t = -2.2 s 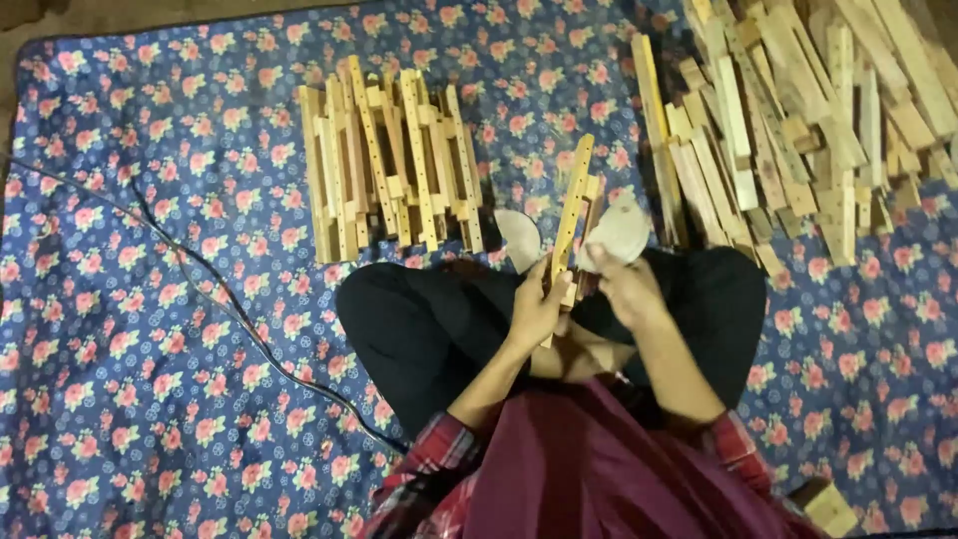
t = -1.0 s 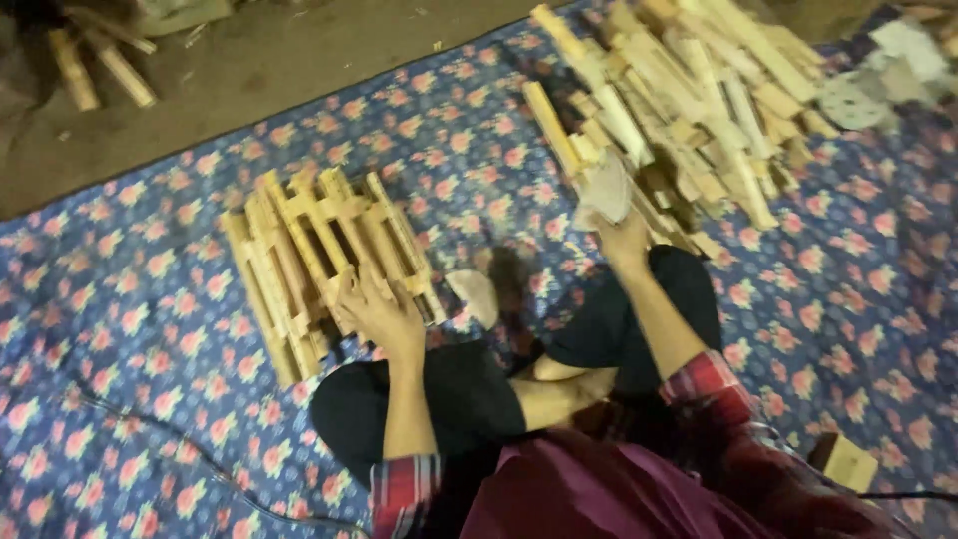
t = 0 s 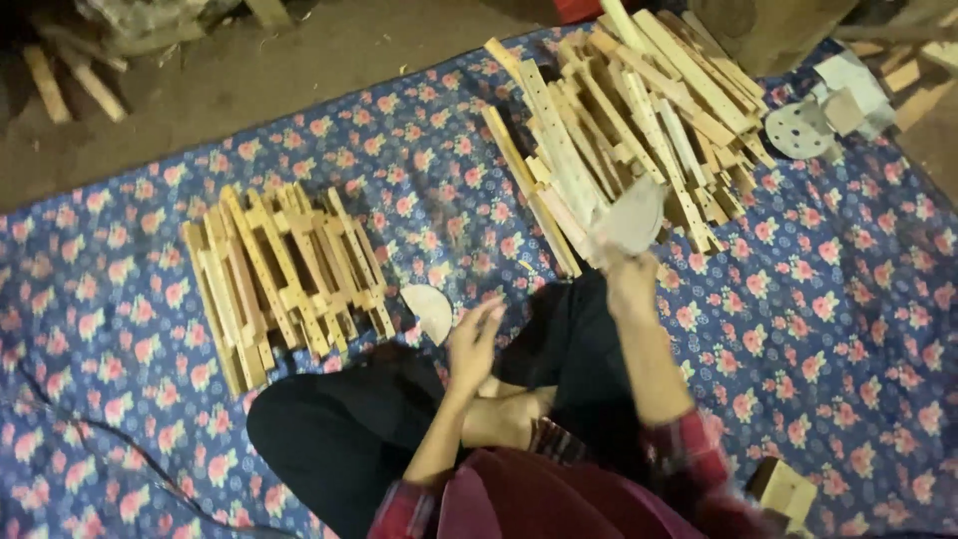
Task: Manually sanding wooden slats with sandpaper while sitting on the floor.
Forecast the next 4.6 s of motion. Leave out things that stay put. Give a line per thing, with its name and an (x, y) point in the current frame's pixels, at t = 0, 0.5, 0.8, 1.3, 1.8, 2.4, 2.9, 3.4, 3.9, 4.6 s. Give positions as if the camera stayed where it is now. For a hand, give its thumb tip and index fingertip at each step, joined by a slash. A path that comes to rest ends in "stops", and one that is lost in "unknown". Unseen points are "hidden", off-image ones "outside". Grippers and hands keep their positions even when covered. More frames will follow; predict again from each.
pale drilled wooden slat assembly: (569, 157) (443, 279) (450, 312) (468, 333) (475, 332) (495, 347) (495, 321) (481, 322) (493, 325) (487, 321)
folded sandpaper disc: (630, 219) (553, 302) (483, 287) (510, 269) (511, 275) (516, 302) (509, 317) (496, 373) (513, 341) (508, 363)
left hand: (499, 311)/(502, 299) (459, 315)/(442, 294) (435, 322)/(444, 319) (463, 329)/(469, 324) (463, 334)/(476, 329) (483, 361)/(490, 348) (489, 347)/(490, 323) (477, 346)/(473, 324) stops
right hand: (605, 242)/(613, 238) (529, 323)/(528, 311) (460, 324)/(474, 321) (488, 299)/(509, 272) (485, 302)/(499, 284) (488, 311)/(495, 322) (469, 339)/(484, 346) (453, 434)/(469, 402) (475, 384)/(499, 350) (476, 405)/(493, 368)

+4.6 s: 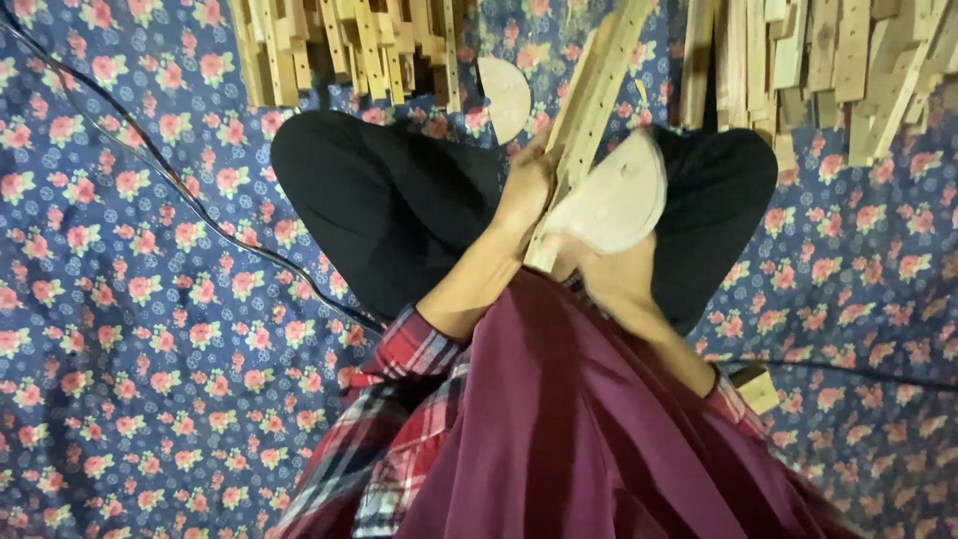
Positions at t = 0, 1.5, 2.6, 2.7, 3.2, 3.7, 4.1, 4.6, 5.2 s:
pale drilled wooden slat assembly: (588, 127) (572, 122) (586, 132) (586, 135) (585, 146) (577, 159) (575, 176) (574, 178) (563, 171)
folded sandpaper disc: (614, 199) (634, 205) (684, 156) (697, 141) (647, 179) (671, 135) (708, 120) (750, 73) (762, 103)
left hand: (563, 150)/(567, 120) (542, 135)/(543, 108) (559, 157)/(558, 132) (559, 163)/(561, 137) (561, 172)/(556, 138) (542, 190)/(548, 154) (535, 201)/(550, 166) (536, 206)/(555, 168) (537, 192)/(553, 170)
right hand: (554, 234)/(588, 198) (555, 220)/(592, 198) (601, 159)/(656, 143) (614, 145)/(670, 127) (560, 187)/(615, 167) (601, 142)/(649, 123) (642, 111)/(689, 98) (675, 54)/(730, 47) (705, 107)/(722, 101)

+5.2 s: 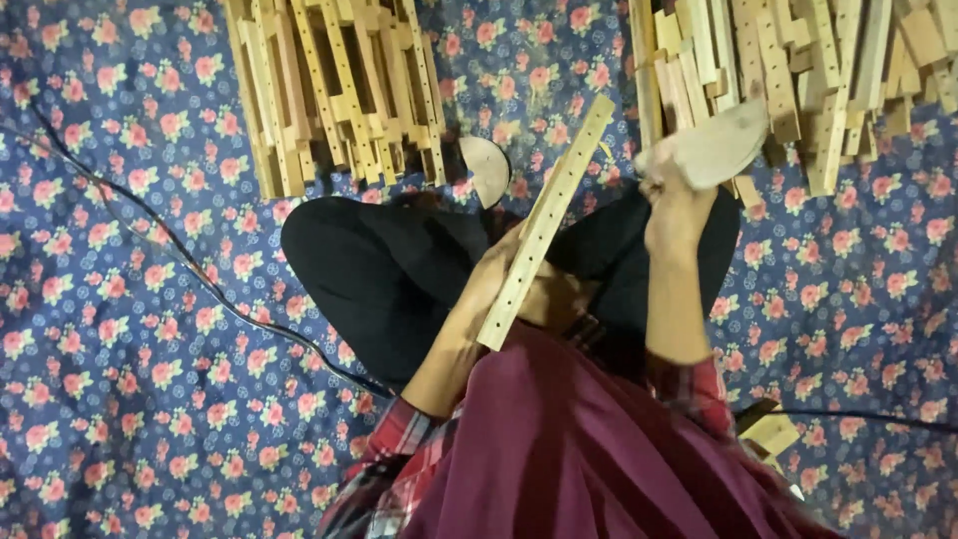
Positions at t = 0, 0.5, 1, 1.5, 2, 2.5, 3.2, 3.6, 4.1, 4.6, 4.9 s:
pale drilled wooden slat assembly: (545, 222) (568, 219) (563, 199) (574, 202) (572, 206) (575, 199) (581, 215) (581, 220) (573, 224) (571, 220) (569, 233)
folded sandpaper disc: (711, 147) (644, 167) (697, 160) (645, 133) (708, 98) (650, 117) (721, 71) (729, 67) (706, 89) (764, 77) (714, 64)
left hand: (523, 243)/(537, 222) (547, 229)/(553, 219) (552, 222)/(546, 203) (559, 211)/(558, 196) (553, 213)/(556, 200) (556, 206)/(557, 185) (560, 222)/(553, 195) (560, 228)/(555, 200) (557, 226)/(554, 200) (545, 227)/(545, 202) (548, 234)/(548, 209)
right hand: (661, 155)/(676, 148) (597, 177)/(613, 184) (654, 160)/(670, 169) (605, 154)/(632, 136) (707, 105)/(685, 136) (608, 152)/(637, 126) (672, 94)/(710, 73) (682, 84)/(721, 62) (660, 104)/(696, 85) (735, 88)/(741, 85) (675, 86)/(717, 66)

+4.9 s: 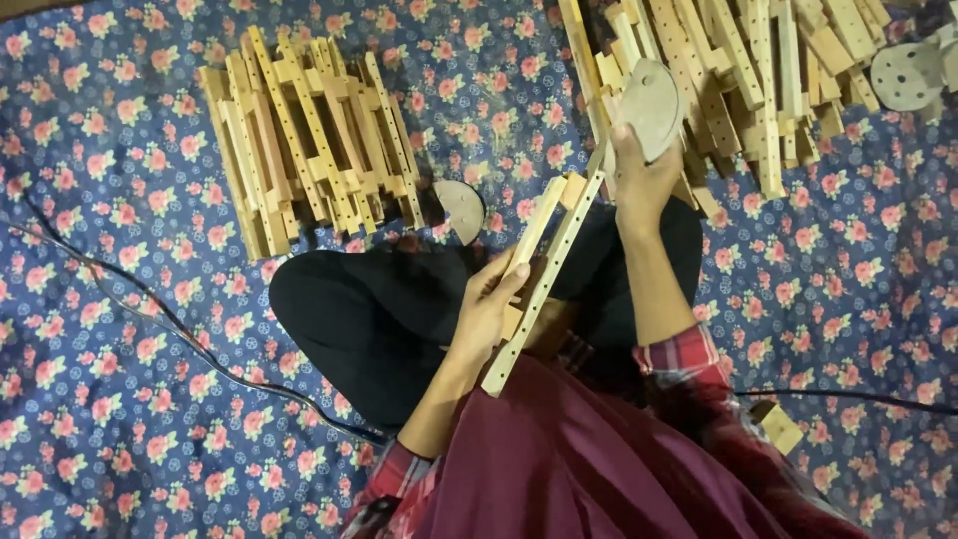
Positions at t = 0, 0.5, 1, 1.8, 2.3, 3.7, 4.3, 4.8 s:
pale drilled wooden slat assembly: (542, 266) (543, 253) (544, 219) (517, 200) (516, 203) (546, 234) (538, 216) (537, 232)
folded sandpaper disc: (647, 111) (618, 145) (587, 180) (562, 232) (553, 267) (598, 127) (565, 253) (651, 115)
left hand: (522, 268)/(521, 247) (525, 252)/(525, 233) (520, 221)/(520, 208) (498, 198)/(493, 188) (500, 195)/(491, 185) (525, 228)/(522, 213) (518, 216)/(511, 205) (551, 263)/(533, 221)
right hand: (617, 132)/(651, 113) (581, 159)/(616, 144) (554, 192)/(589, 176) (534, 256)/(559, 240) (526, 292)/(549, 275) (574, 145)/(603, 128) (530, 272)/(562, 247) (630, 126)/(646, 125)

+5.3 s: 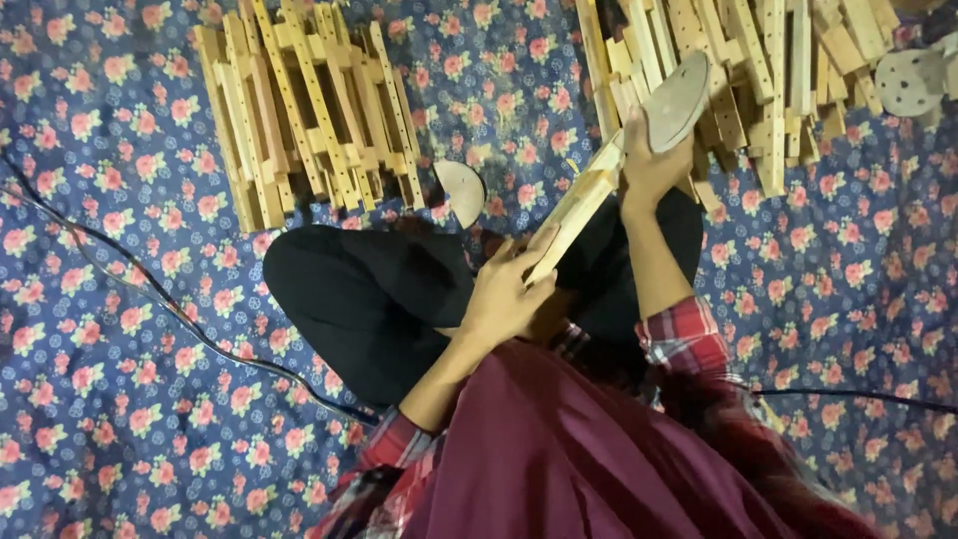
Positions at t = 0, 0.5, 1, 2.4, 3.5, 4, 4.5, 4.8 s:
pale drilled wooden slat assembly: (564, 225) (560, 228) (558, 231) (554, 177) (552, 182) stops
folded sandpaper disc: (675, 103) (664, 113) (654, 116) (606, 145) (624, 139) (619, 162) (590, 215) (613, 167)
left hand: (558, 281)/(558, 235) (554, 280)/(553, 232) (554, 283)/(555, 243) (551, 207)/(536, 189) (548, 206)/(540, 194) (544, 207)/(538, 191) (542, 197)/(537, 184) (540, 198)/(536, 188)
right hand: (628, 109)/(672, 110) (624, 117)/(661, 122) (617, 121)/(653, 121) (559, 176)/(588, 165) (565, 151)/(602, 133) (561, 169)/(596, 151) (538, 236)/(571, 202) (555, 172)/(587, 155)

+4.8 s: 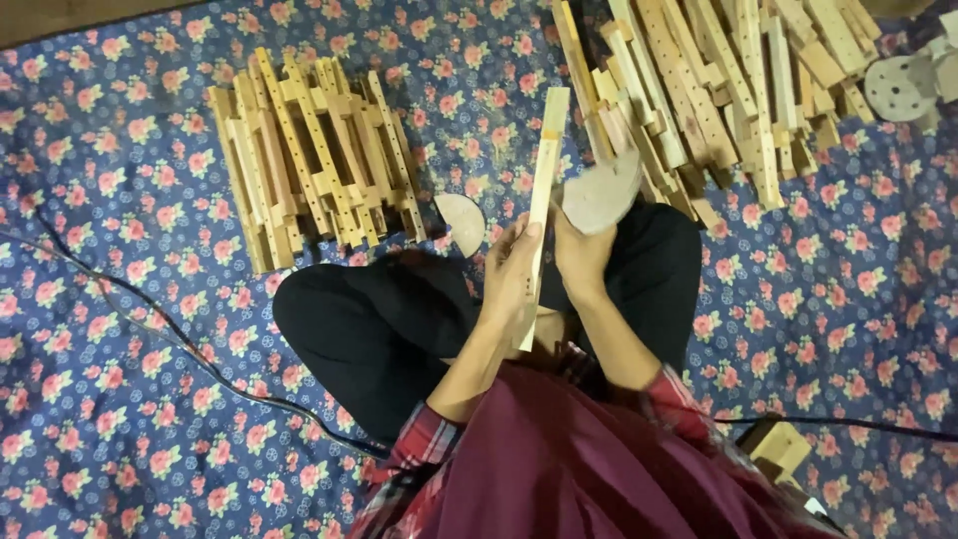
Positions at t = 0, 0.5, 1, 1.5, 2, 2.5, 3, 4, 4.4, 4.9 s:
pale drilled wooden slat assembly: (540, 214) (536, 214) (537, 214) (536, 217) (515, 214) (551, 238) (555, 244) (540, 242) (521, 219) (521, 197)
folded sandpaper disc: (602, 193) (591, 221) (588, 230) (593, 207) (660, 209) (616, 124) (647, 101) (583, 216) (616, 173) (558, 217)
left hand: (532, 226)/(531, 218) (532, 226)/(529, 217) (532, 227)/(528, 219) (535, 232)/(529, 223) (533, 236)/(509, 218) (558, 266)/(537, 229) (562, 272)/(541, 230) (527, 243)/(536, 232) (504, 219)/(505, 205) (503, 203)/(505, 190)
right hand: (547, 201)/(576, 184) (538, 230)/(576, 209) (533, 240)/(569, 223) (541, 213)/(577, 201) (607, 219)/(630, 218) (576, 154)/(615, 130) (598, 119)/(623, 109) (558, 210)/(581, 217) (590, 208)/(608, 186) (530, 247)/(545, 236)

